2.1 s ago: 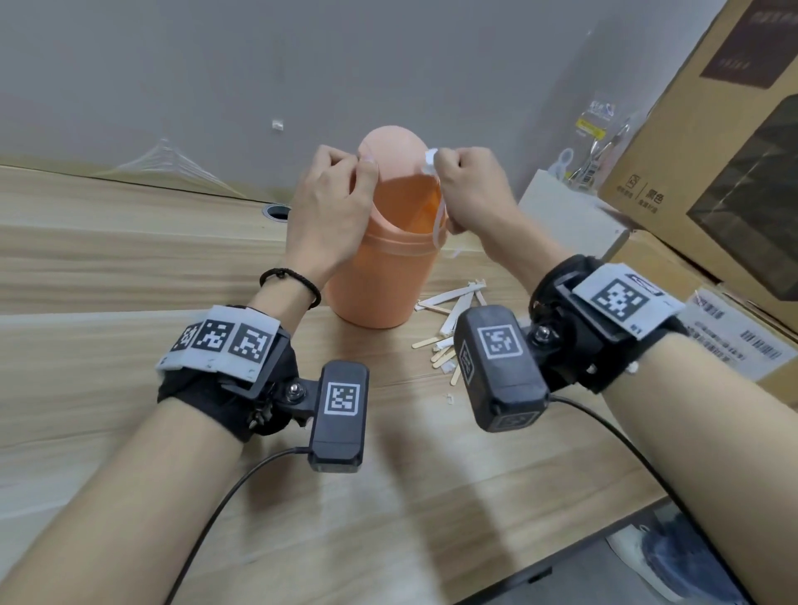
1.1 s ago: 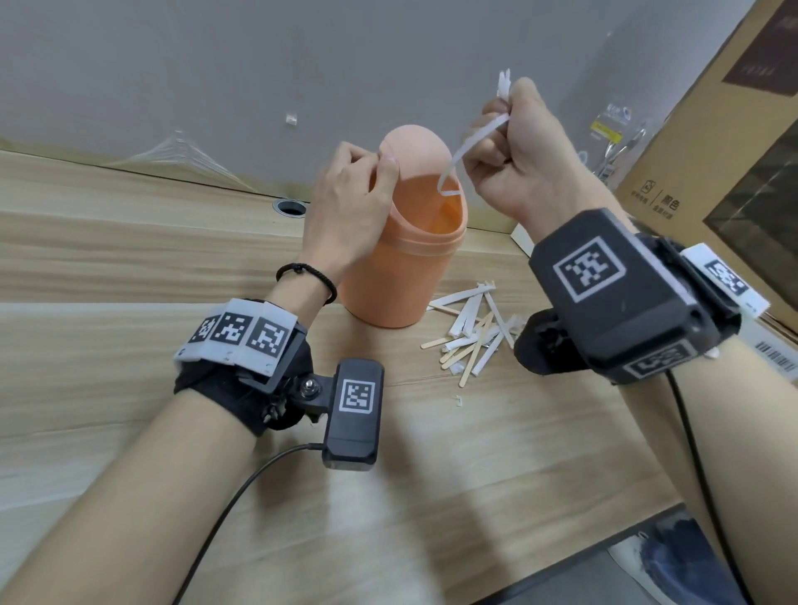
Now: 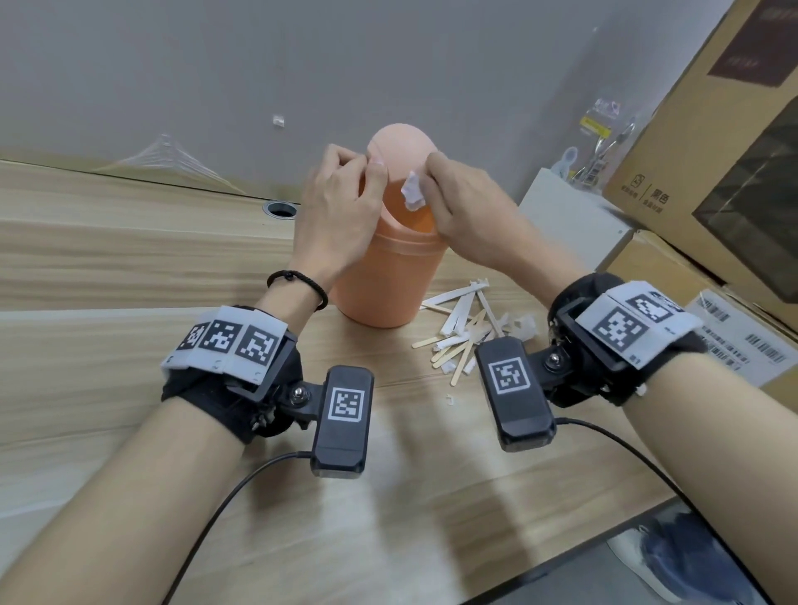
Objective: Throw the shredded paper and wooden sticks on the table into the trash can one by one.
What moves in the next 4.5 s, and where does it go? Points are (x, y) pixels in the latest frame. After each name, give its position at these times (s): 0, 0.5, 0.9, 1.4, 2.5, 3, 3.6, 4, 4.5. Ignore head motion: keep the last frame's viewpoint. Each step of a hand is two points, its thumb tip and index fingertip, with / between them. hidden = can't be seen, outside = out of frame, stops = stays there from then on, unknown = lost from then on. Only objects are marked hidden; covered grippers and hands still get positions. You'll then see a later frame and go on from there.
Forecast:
handful of crumpled white paper strips: (413, 191) (430, 191) (443, 192) hidden hidden hidden hidden hidden hidden
left hand: (373, 156)/(374, 199) (373, 160)/(375, 201) (379, 164)/(379, 199) (383, 166)/(384, 200) (384, 167)/(386, 210) (385, 169)/(381, 207) (381, 168)/(373, 200) (384, 170)/(374, 201) (391, 178)/(375, 192)
right hand: (424, 176)/(436, 194) (415, 211)/(402, 229) (452, 202)/(442, 187) (458, 231)/(424, 222) unknown

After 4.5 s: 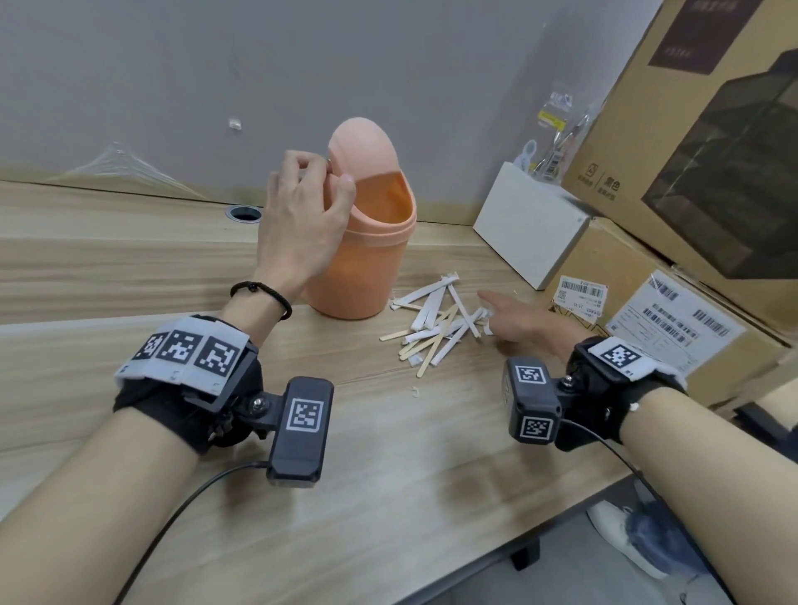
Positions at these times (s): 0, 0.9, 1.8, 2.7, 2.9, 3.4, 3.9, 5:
orange swing-lid trash can: (363, 241) (363, 240) (352, 236) (352, 234) (351, 235) (349, 236) (351, 252) (348, 281)
crumpled white paper wad: (487, 324) (447, 169) hidden hidden hidden hidden hidden hidden
small white paper scrap: (415, 359) (415, 359) (415, 359) (415, 359) (415, 359) (415, 359) (415, 359) (372, 234)
left hand: (343, 175)/(330, 190) (345, 176)/(332, 190) (338, 175)/(325, 184) (332, 171)/(324, 182) (334, 173)/(324, 182) (334, 172)/(321, 180) (333, 184)/(321, 195) (321, 207)/(309, 224)
right hand: (498, 326)/(480, 293) (446, 166)/(456, 163) (427, 207)/(412, 194) (432, 210)/(429, 213) (399, 167)/(391, 172) (424, 229)/(404, 222) (423, 312)/(429, 324) (370, 224)/(380, 240)

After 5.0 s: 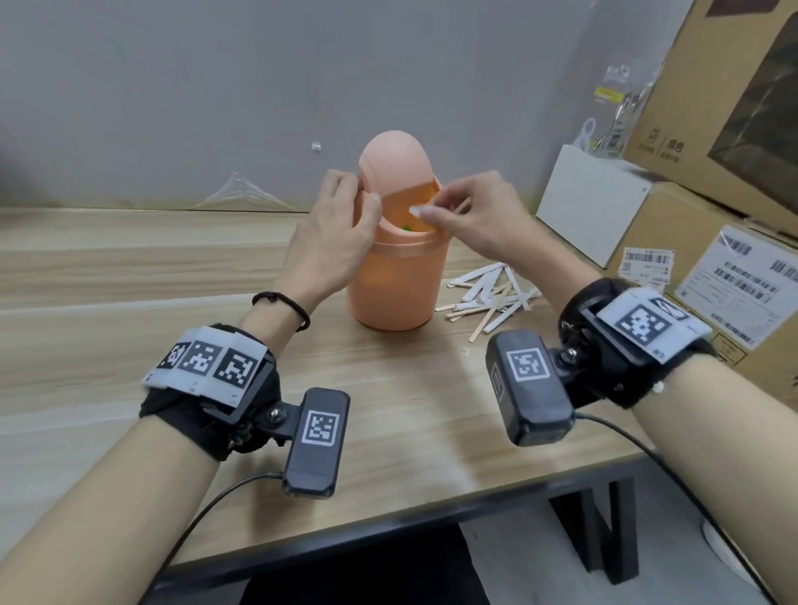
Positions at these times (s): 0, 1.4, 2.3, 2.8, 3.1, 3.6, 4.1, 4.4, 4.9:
bunch of long white paper strips: (514, 303) (514, 303) (514, 303) (509, 323) (532, 304) (540, 305) (552, 310) (539, 300) (562, 270)
right hand: (413, 202)/(423, 216) (469, 326)/(470, 332) (545, 311)/(520, 274) (542, 313)/(508, 310) (532, 310)/(516, 307) (536, 305)/(535, 312) (578, 298)/(558, 282) (535, 297)/(546, 292) (568, 274)/(562, 275)

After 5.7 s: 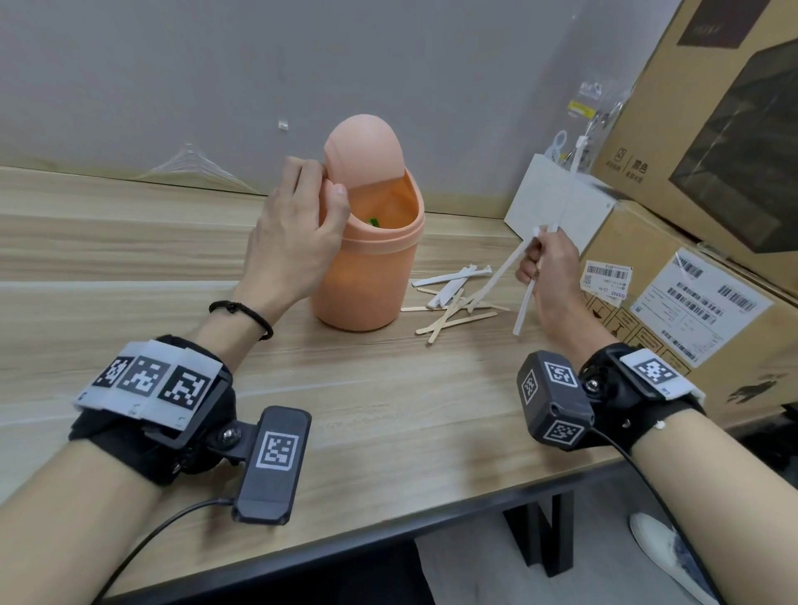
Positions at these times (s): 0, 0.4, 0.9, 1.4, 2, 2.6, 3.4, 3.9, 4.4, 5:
bunch of long white paper strips: (539, 243) (544, 237) (500, 290) (495, 290) (524, 281) (466, 301) (473, 267) (484, 224) (402, 142) (426, 163)
right hand: (539, 242)/(538, 246) (550, 229)/(543, 230) (500, 238)/(498, 261) (499, 219)/(489, 258) (517, 249)/(500, 268) (460, 327)/(471, 333) (459, 295)/(464, 295) (480, 239)/(471, 253) (399, 167)/(391, 200) (408, 190)/(399, 206)

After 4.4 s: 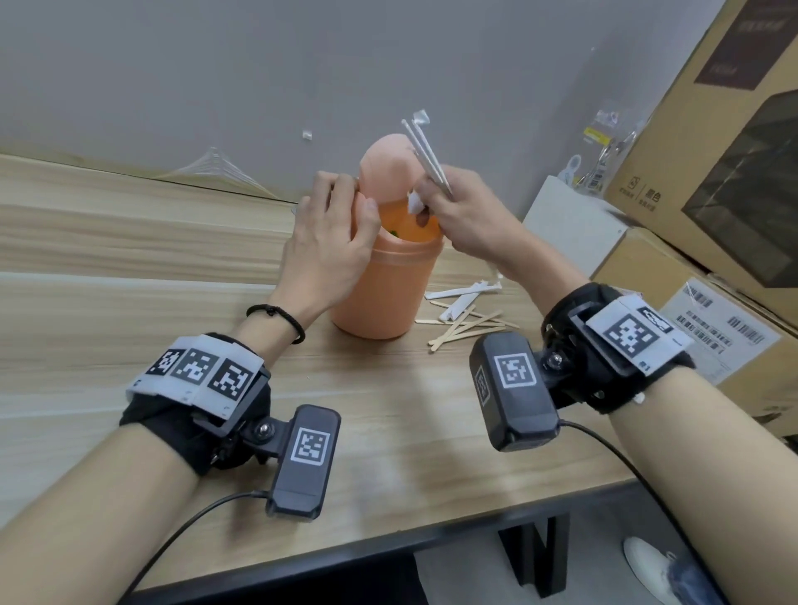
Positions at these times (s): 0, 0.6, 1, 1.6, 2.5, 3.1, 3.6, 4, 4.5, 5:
bunch of long white paper strips: (430, 162) (451, 183) (488, 168) (463, 195) (439, 207) (433, 216) (447, 218) (450, 217) (447, 211) (434, 209)
right hand: (425, 185)/(416, 216) (433, 207)/(423, 222) (469, 134)/(473, 184) (444, 174)/(432, 203) (470, 158)/(438, 171) (440, 159)/(431, 176) (459, 177)/(446, 168) (457, 203)/(441, 199) (444, 208)/(440, 208) (436, 200)/(434, 214)

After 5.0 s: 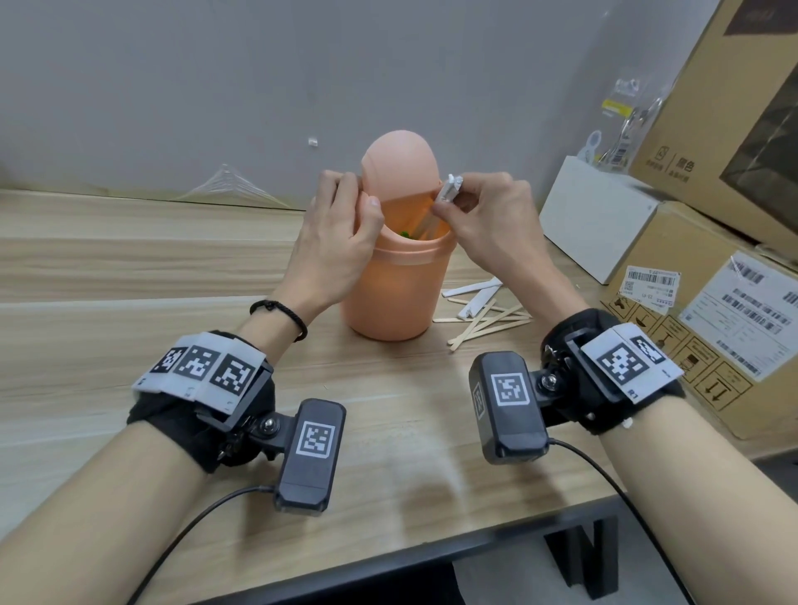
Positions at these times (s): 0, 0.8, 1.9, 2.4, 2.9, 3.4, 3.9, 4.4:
bunch of long white paper strips: (439, 203) (436, 219) (424, 222) stops
bunch of wooden sticks: (481, 324) (481, 324) (481, 324) (481, 324) (481, 324) (481, 324) (481, 324) (424, 309)
left hand: (370, 196)/(361, 214) (370, 197)/(364, 214) (367, 193)/(361, 210) (367, 190)/(365, 207) (388, 207)/(372, 192) (380, 200)/(373, 183) stops
right hand: (442, 194)/(442, 209) (445, 192)/(440, 194) (439, 200)/(440, 195) (451, 208)/(435, 204) (431, 207)/(425, 208) (498, 245)/(481, 244) (509, 307)/(482, 270) (466, 323)/(461, 318)

